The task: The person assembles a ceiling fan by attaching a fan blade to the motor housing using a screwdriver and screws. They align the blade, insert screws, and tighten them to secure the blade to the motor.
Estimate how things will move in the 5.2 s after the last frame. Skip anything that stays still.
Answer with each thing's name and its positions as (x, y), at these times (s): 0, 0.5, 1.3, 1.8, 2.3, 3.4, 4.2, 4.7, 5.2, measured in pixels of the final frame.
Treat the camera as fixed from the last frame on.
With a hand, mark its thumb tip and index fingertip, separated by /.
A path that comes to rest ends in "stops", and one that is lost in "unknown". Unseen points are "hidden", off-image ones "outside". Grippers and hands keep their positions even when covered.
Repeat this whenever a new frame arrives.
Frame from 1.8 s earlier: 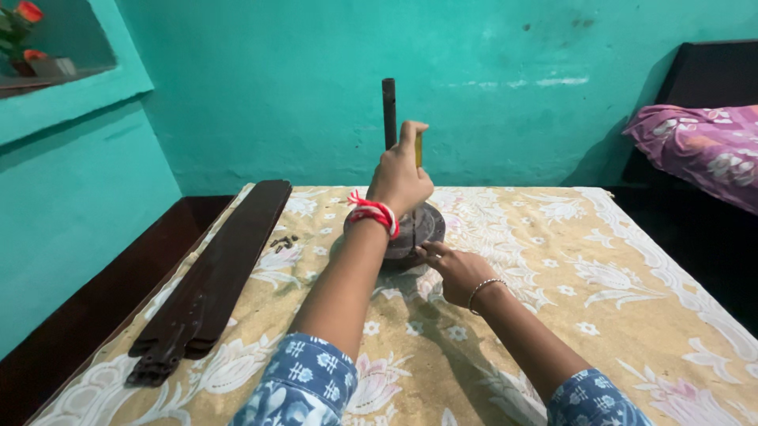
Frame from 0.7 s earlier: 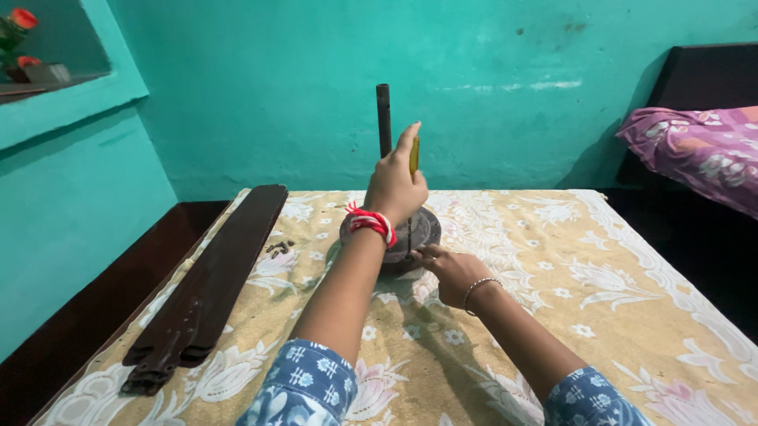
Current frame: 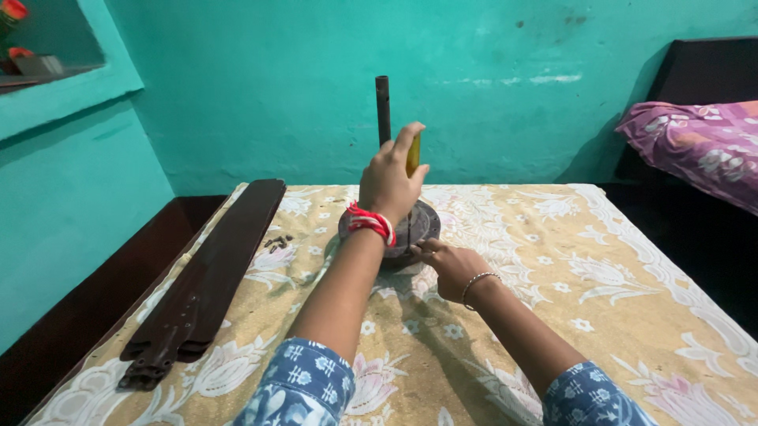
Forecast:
left hand: (426, 167)/(419, 125) (433, 171)/(433, 128) (417, 179)/(428, 128) (418, 179)/(425, 127) (414, 178)/(418, 127) (426, 174)/(417, 129) (419, 177)/(416, 129) (417, 172)/(413, 126) (422, 178)/(427, 131)

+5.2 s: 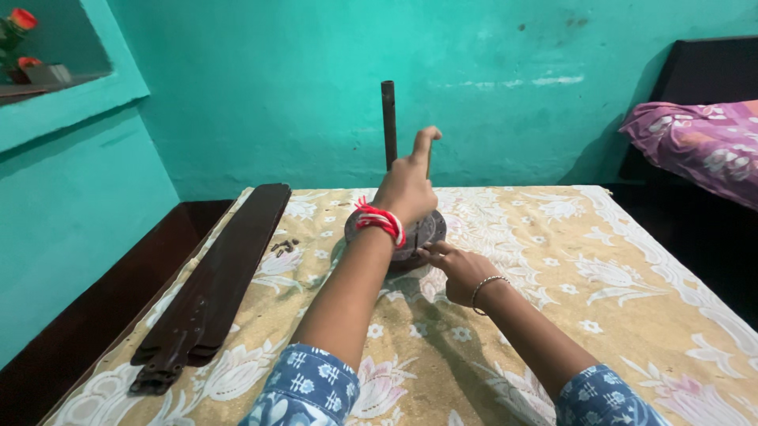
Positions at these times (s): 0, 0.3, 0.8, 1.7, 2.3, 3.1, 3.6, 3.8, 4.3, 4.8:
yellow-handled screwdriver: (425, 183) (427, 184) (428, 184) (422, 185) (417, 184) (424, 183) (424, 182) (421, 185) (410, 185) (415, 180)
left hand: (429, 181)/(434, 133) (434, 179)/(432, 133) (432, 183)/(437, 133) (435, 175)/(428, 133) (421, 180)/(422, 132) (436, 165)/(434, 128) (435, 166)/(438, 129) (437, 170)/(426, 140) (422, 164)/(417, 135) (427, 161)/(420, 125)

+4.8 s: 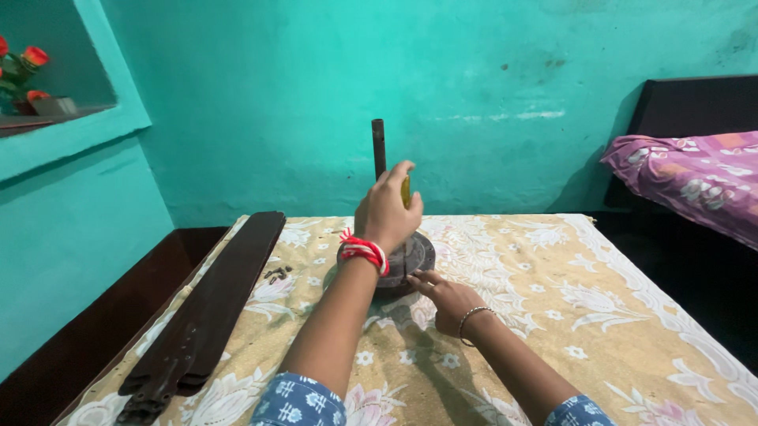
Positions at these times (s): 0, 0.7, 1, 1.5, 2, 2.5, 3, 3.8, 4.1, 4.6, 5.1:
yellow-handled screwdriver: (406, 212) (407, 212) (405, 216) (402, 214) (412, 213) (402, 214) (389, 215) (330, 272) (319, 272) (287, 269) (235, 286)
small dark screw: hidden hidden hidden hidden hidden hidden hidden (414, 262) (411, 260) (389, 257) (294, 282)
left hand: (417, 194)/(410, 161) (418, 198)/(410, 168) (411, 206)/(411, 166) (414, 194)/(409, 164) (429, 197)/(420, 171) (416, 198)/(405, 173) (405, 193)/(383, 173) (306, 261)/(294, 266) (293, 264)/(282, 270) (259, 266)/(249, 275) (219, 282)/(204, 295)
right hand: (450, 312)/(409, 276) (450, 313)/(409, 276) (449, 315)/(409, 277) (448, 313)/(410, 276) (447, 314)/(408, 275) (449, 314)/(410, 275) (443, 301)/(410, 279) (420, 266)/(411, 263) (416, 266)/(412, 258) (393, 263)/(390, 251) (302, 286)/(299, 279)

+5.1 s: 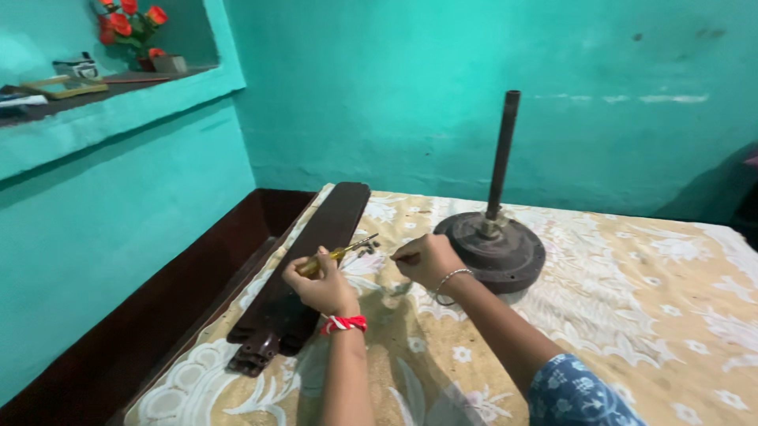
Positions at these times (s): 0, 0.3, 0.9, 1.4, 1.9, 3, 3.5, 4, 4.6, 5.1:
yellow-handled screwdriver: (336, 254) (331, 260) (349, 259) (390, 235) (408, 243) (345, 253) (381, 242) (422, 270) (455, 279) (428, 274)
small dark screw: (394, 258) (369, 264) (367, 274) stops
small metal nut: hidden hidden hidden hidden (515, 272) hidden hidden (374, 287) stops
left hand: (323, 249)/(308, 259) (324, 257)/(320, 269) (355, 277)/(357, 270) (398, 260)/(403, 247) (413, 267)/(418, 256) (350, 265)/(350, 256) (400, 251)/(380, 240) (433, 278)/(431, 265) (469, 281)/(466, 268) (439, 284)/(436, 268)
right hand: (401, 264)/(398, 256) (375, 269)/(368, 265) (399, 270)/(389, 259) (524, 261)/(512, 246) (528, 281)/(518, 281) (378, 285)/(381, 284) (480, 230)/(497, 220) (473, 208)/(506, 183) (502, 254)/(544, 219) (534, 269)/(545, 271)

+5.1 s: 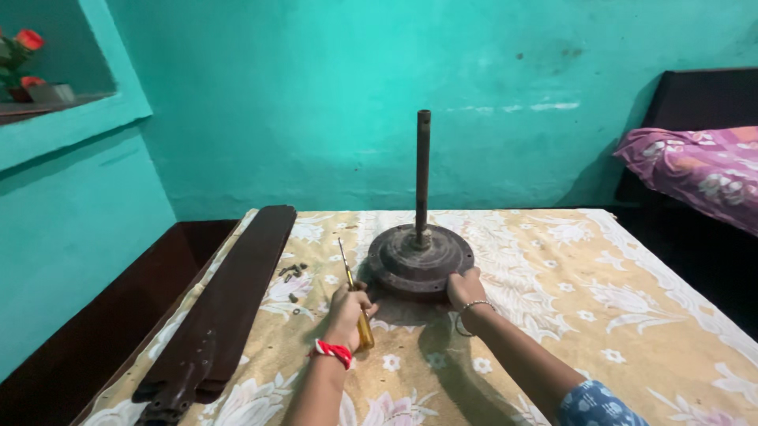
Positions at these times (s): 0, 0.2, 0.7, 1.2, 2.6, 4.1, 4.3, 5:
yellow-handled screwdriver: (354, 293) (352, 304) (363, 303) (375, 297) (463, 294) (449, 225) (444, 229) (443, 229)
left hand: (366, 302)/(362, 287) (365, 304)/(362, 292) (372, 303)/(371, 286) (384, 302)/(388, 289) (446, 304)/(461, 270) (452, 226)/(443, 169) stops
right hand: (453, 273)/(465, 273) (459, 273)/(469, 272) (474, 271)/(467, 283) (484, 264)/(476, 269) (468, 307)/(475, 289) (445, 312)/(487, 264) stops

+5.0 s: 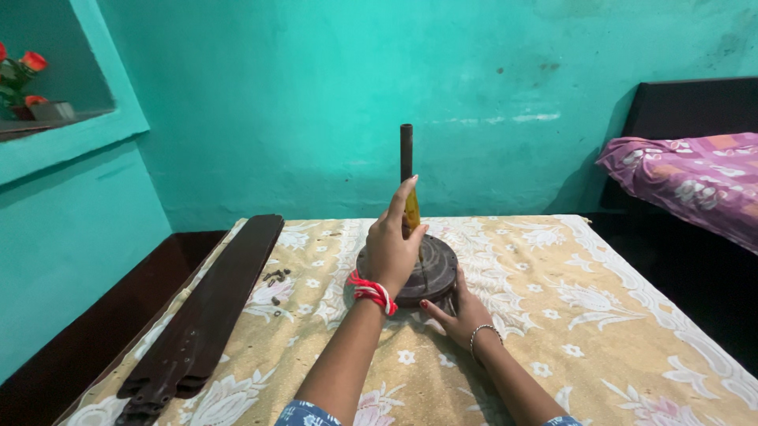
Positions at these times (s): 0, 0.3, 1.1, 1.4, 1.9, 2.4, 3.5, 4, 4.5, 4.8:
yellow-handled screwdriver: (415, 227) (418, 226) (424, 225) (424, 225) (434, 223) (427, 222) (427, 225) (417, 242) (419, 230) hidden
left hand: (427, 225)/(411, 176) (429, 225)/(414, 173) (428, 223)/(423, 169) (429, 223)/(422, 170) (440, 228)/(437, 172) (434, 224)/(425, 169) (439, 182)/(442, 186) (424, 184)/(414, 215) (411, 169)/(430, 202) (418, 168)/(442, 202)
right hand: (424, 308)/(465, 263) (424, 308)/(464, 264) (425, 308)/(464, 263) (426, 309)/(464, 264) (445, 286)/(445, 287) (440, 283)/(438, 296) (443, 284)/(440, 296) (442, 285)/(435, 300) stops

